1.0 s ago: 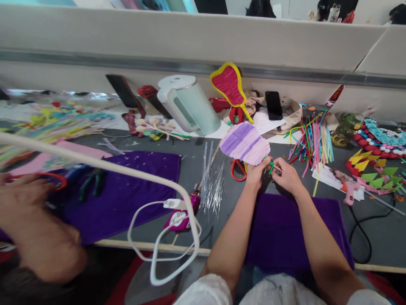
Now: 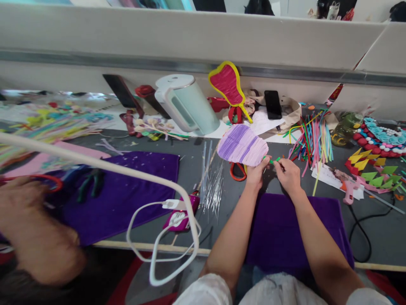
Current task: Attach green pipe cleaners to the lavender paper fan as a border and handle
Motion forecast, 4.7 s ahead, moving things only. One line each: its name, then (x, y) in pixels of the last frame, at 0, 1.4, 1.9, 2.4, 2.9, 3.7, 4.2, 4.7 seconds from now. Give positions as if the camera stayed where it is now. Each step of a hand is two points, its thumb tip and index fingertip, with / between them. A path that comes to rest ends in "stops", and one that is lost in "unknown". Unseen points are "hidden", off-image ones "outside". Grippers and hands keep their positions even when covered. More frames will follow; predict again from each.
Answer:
lavender striped fan: (242, 146) (241, 142) (242, 142) (239, 143) (236, 142) (233, 141) (236, 140) (238, 141)
left hand: (271, 158)/(268, 157) (270, 157)/(268, 156) (268, 156)/(265, 153) (267, 154)/(263, 151) (266, 153)/(265, 152) (263, 153)/(261, 151) (264, 155)/(264, 153) (268, 155)/(265, 154)
right hand: (275, 163)/(275, 169) (271, 165)/(271, 165) (270, 167)/(270, 165) (266, 165)/(271, 162) (272, 158)/(271, 164) (268, 160)/(269, 159) (268, 163)/(268, 165) (270, 165)/(270, 165)

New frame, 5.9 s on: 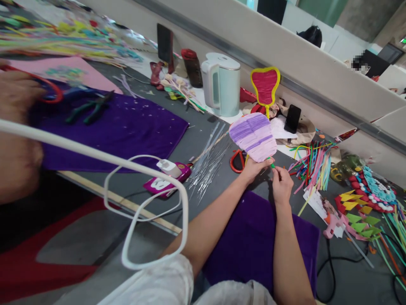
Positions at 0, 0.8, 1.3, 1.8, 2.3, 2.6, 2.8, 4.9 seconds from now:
lavender striped fan: (253, 137) (257, 138) (259, 139) (259, 137) (267, 137) (274, 144) (276, 145) (282, 164)

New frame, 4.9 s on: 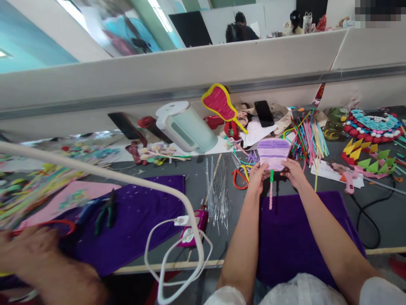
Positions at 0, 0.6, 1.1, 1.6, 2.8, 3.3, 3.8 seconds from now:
lavender striped fan: (273, 155) (272, 163) (273, 163) (278, 166) (273, 157) (281, 179) (283, 184)
left hand: (270, 163)/(269, 161) (270, 164)/(269, 161) (266, 162)/(267, 163) (266, 161)/(271, 163) (263, 161)/(262, 154) (260, 157)/(261, 157) (261, 156)/(261, 157)

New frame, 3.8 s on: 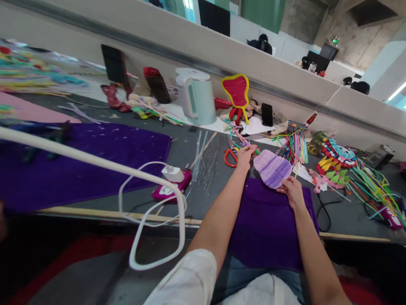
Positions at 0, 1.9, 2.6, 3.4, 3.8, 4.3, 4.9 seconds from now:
lavender striped fan: (272, 169) (261, 166) (265, 161) (268, 165) stops
green pipe cleaner: hidden hidden hidden hidden hidden (264, 133) (273, 127)
right hand: (282, 179)/(285, 180) (269, 162)/(268, 163) (277, 155)/(273, 155) (288, 145)/(286, 147) (292, 145)/(292, 148) (270, 140)/(270, 143) (302, 151)/(300, 149)

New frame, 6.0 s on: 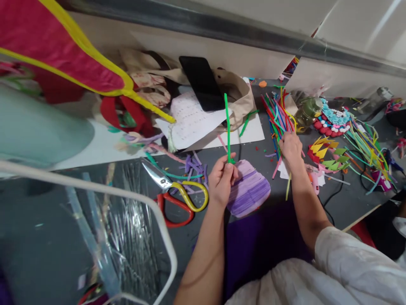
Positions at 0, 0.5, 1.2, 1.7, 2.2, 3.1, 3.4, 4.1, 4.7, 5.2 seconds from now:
green pipe cleaner: (228, 131) (223, 131) (224, 149) (227, 147) (228, 146) (227, 148) (225, 149) (225, 149) (227, 150) (219, 147)
green pipe cleaner: hidden hidden (257, 134) (257, 134) (258, 132) (280, 123) (256, 141) (250, 147) (277, 128) (195, 140)
green pipe cleaner: hidden hidden hidden hidden hidden hidden hidden (282, 136) (288, 126) (220, 130)
right hand: (282, 139)/(282, 138) (286, 134)/(284, 137) (287, 146)/(283, 140) (268, 144)/(270, 145) (273, 144)/(274, 144) (290, 136)/(289, 139) (271, 145)/(274, 147) (291, 141)/(296, 149) (297, 137)/(296, 142) (250, 157)/(249, 159)

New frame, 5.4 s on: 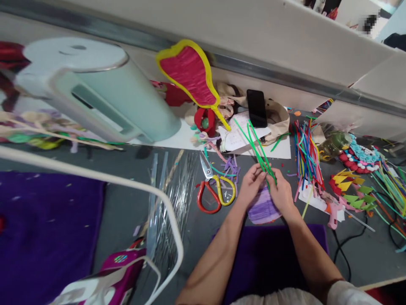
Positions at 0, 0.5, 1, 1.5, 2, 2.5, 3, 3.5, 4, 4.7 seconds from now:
green pipe cleaner: (256, 156) (244, 152) (248, 152) (247, 155) (249, 157) (255, 161) (243, 153) (245, 152) stops
green pipe cleaner: (261, 150) (242, 145) (248, 148) (247, 152) (251, 154) (253, 158) (242, 150) (246, 149) (248, 150) (249, 150)
green pipe cleaner: (253, 147) (239, 150) (245, 152) (242, 154) (247, 156) (251, 160) (239, 154) (242, 151) (244, 153) (245, 154)
green pipe cleaner: hidden hidden hidden (316, 150) (348, 138) (260, 151) (248, 144) (252, 141) (254, 142) (256, 143)
blue pipe cleaner: hidden hidden hidden (317, 156) (292, 130) (273, 149) (273, 146) (290, 137) (290, 140) hidden
left hand: (268, 173)/(268, 166) (259, 168)/(259, 165) (258, 167)/(260, 165) (258, 167)/(260, 164) (259, 167)/(261, 165) (265, 171)/(268, 166) (257, 167)/(258, 161) (258, 168)/(259, 162) stops
right hand: (269, 177)/(267, 172) (280, 173)/(275, 173) (313, 169)/(313, 169) (327, 164)/(324, 167) (367, 163)/(358, 161) (273, 184)/(268, 174) (278, 170)/(276, 168) (306, 160)/(305, 162) (293, 160)/(294, 157) (296, 154)/(296, 150)

